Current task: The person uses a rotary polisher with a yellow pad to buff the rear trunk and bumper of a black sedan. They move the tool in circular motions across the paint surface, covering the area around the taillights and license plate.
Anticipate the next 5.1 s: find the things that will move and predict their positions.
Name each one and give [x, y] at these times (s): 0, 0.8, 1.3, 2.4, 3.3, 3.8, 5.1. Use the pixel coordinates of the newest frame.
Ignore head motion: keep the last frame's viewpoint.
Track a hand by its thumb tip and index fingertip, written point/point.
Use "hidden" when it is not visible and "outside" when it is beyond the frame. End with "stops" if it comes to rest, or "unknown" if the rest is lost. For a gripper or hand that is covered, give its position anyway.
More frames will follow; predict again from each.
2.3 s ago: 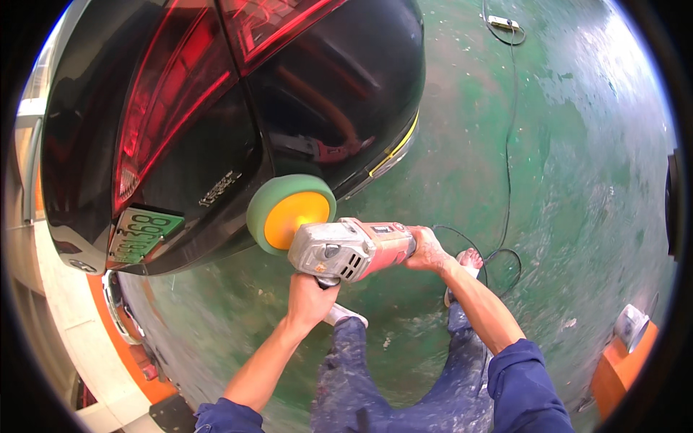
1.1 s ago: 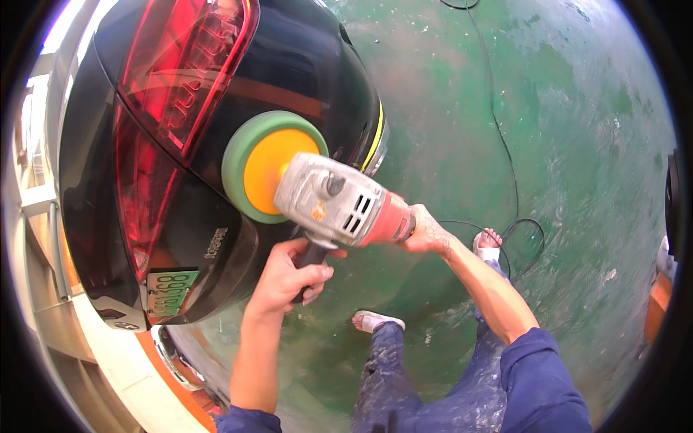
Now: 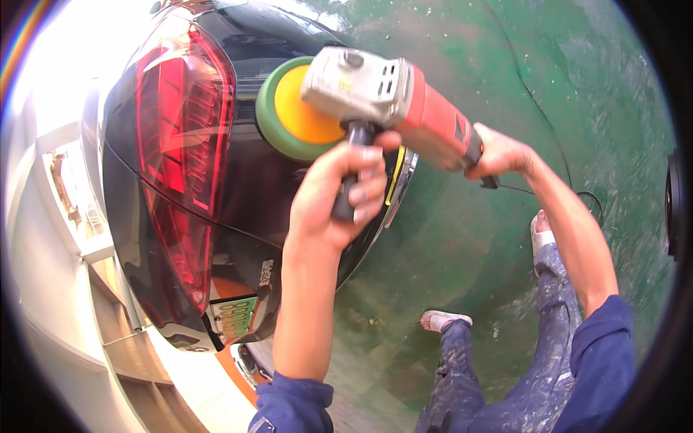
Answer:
red and silver rotary polisher with yellow-green pad: [384, 103] [360, 255] [335, 101] [380, 148] [366, 223] outside [350, 233]
left hand: [369, 156]/[390, 143] [358, 315]/[366, 300] [313, 172]/[334, 163] [384, 200]/[399, 199] [382, 285]/[398, 276] outside [340, 303]/[356, 290]
right hand: [471, 176]/[460, 160] [451, 254]/[442, 245] [449, 158]/[452, 151] [500, 164]/[493, 155] [493, 202]/[480, 194] [437, 73]/[429, 68] [460, 247]/[454, 230]

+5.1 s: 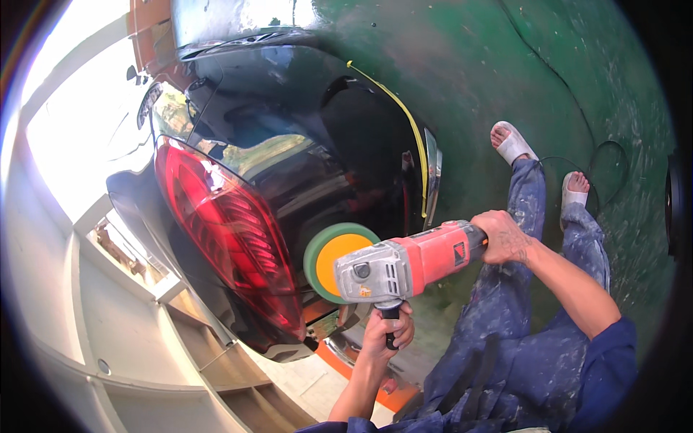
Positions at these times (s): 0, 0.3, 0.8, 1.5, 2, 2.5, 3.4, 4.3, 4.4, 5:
red and silver rotary polisher with yellow-green pad: [396, 265] [394, 233] [279, 130] [295, 165] [301, 193] [292, 172] [243, 176] [334, 203] [332, 193] [249, 142]
left hand: [398, 323]/[408, 309] [386, 302]/[397, 290] [255, 189]/[260, 178] [294, 205]/[299, 202] [305, 234]/[308, 229] [297, 211]/[301, 212] [247, 221]/[250, 221] [346, 241]/[349, 236] [343, 231]/[346, 227] [246, 180]/[250, 182]
right hand: [486, 249]/[479, 235] [493, 227]/[484, 211] [413, 119]/[410, 112] [397, 118]/[386, 117] [398, 119]/[384, 117] [396, 117]/[385, 114] [348, 107]/[338, 106] [412, 144]/[397, 142] [409, 139]/[394, 138] [338, 96]/[331, 96]

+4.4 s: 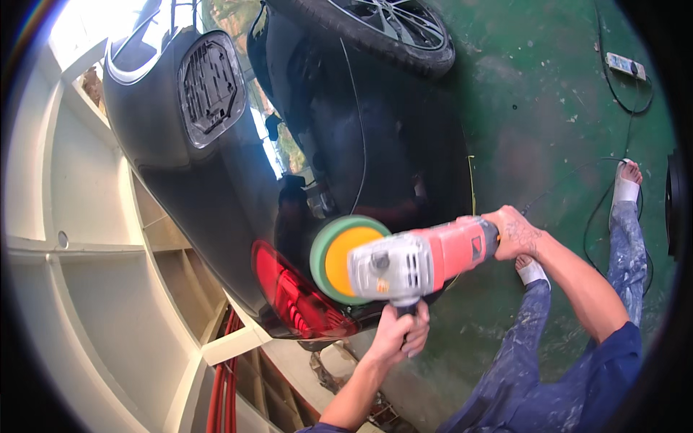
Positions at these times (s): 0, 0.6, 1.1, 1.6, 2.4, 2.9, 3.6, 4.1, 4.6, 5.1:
red and silver rotary polisher with yellow-green pad: [415, 262] [366, 177] [312, 137] [397, 106] [418, 117] [430, 130] [390, 10] [423, 172] outside [423, 170]
left hand: [421, 322]/[424, 318] [365, 257]/[366, 256] [299, 219]/[303, 213] [388, 162]/[393, 156] [417, 162]/[425, 156] [429, 179]/[436, 171] outside [414, 233]/[428, 219] [310, 10]/outside [407, 243]/[423, 224]
right hand: [497, 247]/[486, 236] [481, 185]/[472, 177] [465, 133]/[456, 126] [469, 160]/[476, 149] [480, 170]/[487, 159] [485, 184]/[485, 170] [473, 80]/[467, 71] [486, 206]/[480, 189] [452, 60]/[451, 56] [487, 204]/[481, 191]

